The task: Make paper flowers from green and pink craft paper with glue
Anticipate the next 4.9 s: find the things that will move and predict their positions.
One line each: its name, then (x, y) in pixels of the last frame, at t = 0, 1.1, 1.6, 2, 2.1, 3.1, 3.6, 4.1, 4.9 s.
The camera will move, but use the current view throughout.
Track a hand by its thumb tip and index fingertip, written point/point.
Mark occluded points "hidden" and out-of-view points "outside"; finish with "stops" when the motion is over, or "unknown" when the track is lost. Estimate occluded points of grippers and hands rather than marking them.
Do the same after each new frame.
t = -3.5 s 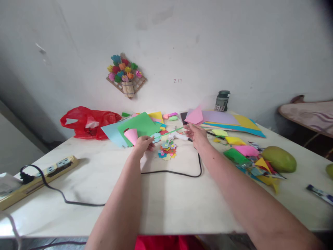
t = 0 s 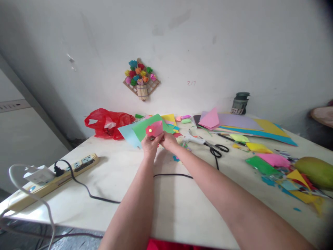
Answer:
pink paper cone: (157, 129) (138, 130) (130, 136) (127, 141) (126, 142) stops
large green paper sheet: (147, 125) (147, 125) (147, 125) (147, 125) (147, 125) (153, 129) (152, 125) (160, 121) (168, 115)
left hand: (161, 135)/(158, 134) (145, 135)/(143, 137) (137, 141)/(134, 142) unknown
right hand: (159, 138)/(160, 137) (157, 145)/(157, 142) (150, 150)/(153, 146) (149, 150)/(153, 146) (150, 149)/(154, 146) (153, 147)/(155, 147) (156, 138)/(157, 139) unknown

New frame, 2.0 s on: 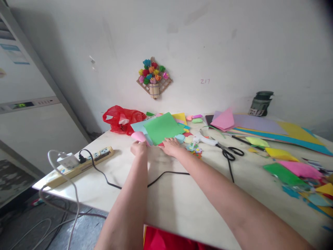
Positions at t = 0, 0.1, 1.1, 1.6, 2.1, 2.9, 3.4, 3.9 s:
large green paper sheet: (163, 128) (163, 128) (163, 126) (164, 122) (173, 118) (182, 113) stops
white glue gun: (207, 140) (207, 140) (207, 140) (207, 140) (207, 140) (207, 140) (204, 138) (202, 132)
right hand: (159, 147)/(163, 143) (160, 146)/(163, 143) (163, 144)/(164, 145) (166, 136)/(167, 137) unknown

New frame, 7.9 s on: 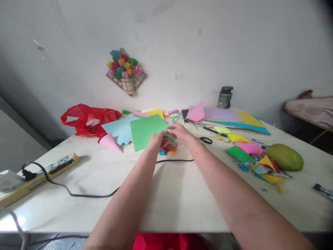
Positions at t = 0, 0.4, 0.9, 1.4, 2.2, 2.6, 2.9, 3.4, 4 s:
black-handled scissors: (202, 139) (202, 139) (198, 141) (201, 133) (175, 139) (170, 139) stops
left hand: (165, 130)/(168, 136) (165, 129)/(165, 132) (160, 132)/(158, 131) (156, 131)/(153, 129) (154, 137)/(150, 132) (155, 138)/(152, 133) stops
right hand: (167, 130)/(167, 129) (169, 129)/(168, 129) (201, 142)/(199, 140) (206, 136)/(204, 134) (176, 142)/(179, 143) (172, 141)/(176, 144) (169, 139)/(173, 143) (168, 140)/(170, 143) (168, 141)/(170, 143)

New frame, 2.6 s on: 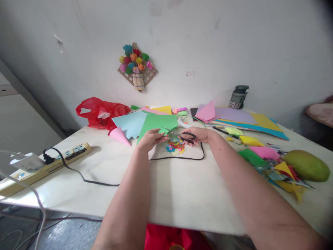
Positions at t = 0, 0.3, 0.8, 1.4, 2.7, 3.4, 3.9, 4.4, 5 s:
black-handled scissors: (181, 135) (179, 135) (178, 135) (178, 134) (177, 135) (178, 136) (200, 124) (207, 132) (208, 136)
small green paper piece: hidden hidden hidden hidden hidden (165, 135) (172, 136) (189, 130) (206, 129)
left hand: (163, 134)/(160, 129) (164, 134)/(160, 129) (166, 133)/(163, 128) (165, 133)/(162, 129) (166, 136)/(165, 129) (165, 136)/(165, 132) (173, 138)/(172, 141) (192, 135)/(191, 135) (215, 135)/(208, 136)
right hand: (180, 138)/(184, 141) (178, 136)/(182, 141) (177, 137)/(178, 140) (177, 137)/(178, 140) (175, 137)/(178, 140) (175, 139)/(176, 140) (195, 125)/(196, 127) (207, 139)/(210, 136) (205, 133)/(208, 135)

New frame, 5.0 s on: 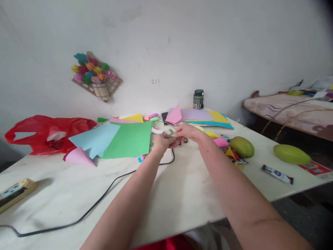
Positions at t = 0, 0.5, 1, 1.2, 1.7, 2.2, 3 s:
folded pink paper: (174, 115) (174, 115) (174, 115) (174, 113) (175, 112) (178, 110) (183, 110)
left hand: (180, 137)/(174, 139) (155, 135)/(151, 131) (157, 136)/(154, 130) (159, 134)/(156, 129) stops
right hand: (171, 137)/(174, 138) (196, 128)/(196, 128) (172, 125)/(173, 122) (170, 124)/(172, 122) (171, 123)/(172, 123) (175, 118)/(176, 119) (183, 119)/(182, 119)

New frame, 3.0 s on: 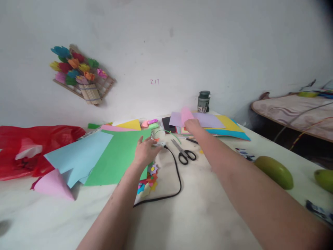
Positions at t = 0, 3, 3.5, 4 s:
folded pink paper: (187, 115) hidden hidden (208, 116)
lavender paper sheet: (205, 120) hidden hidden (226, 120)

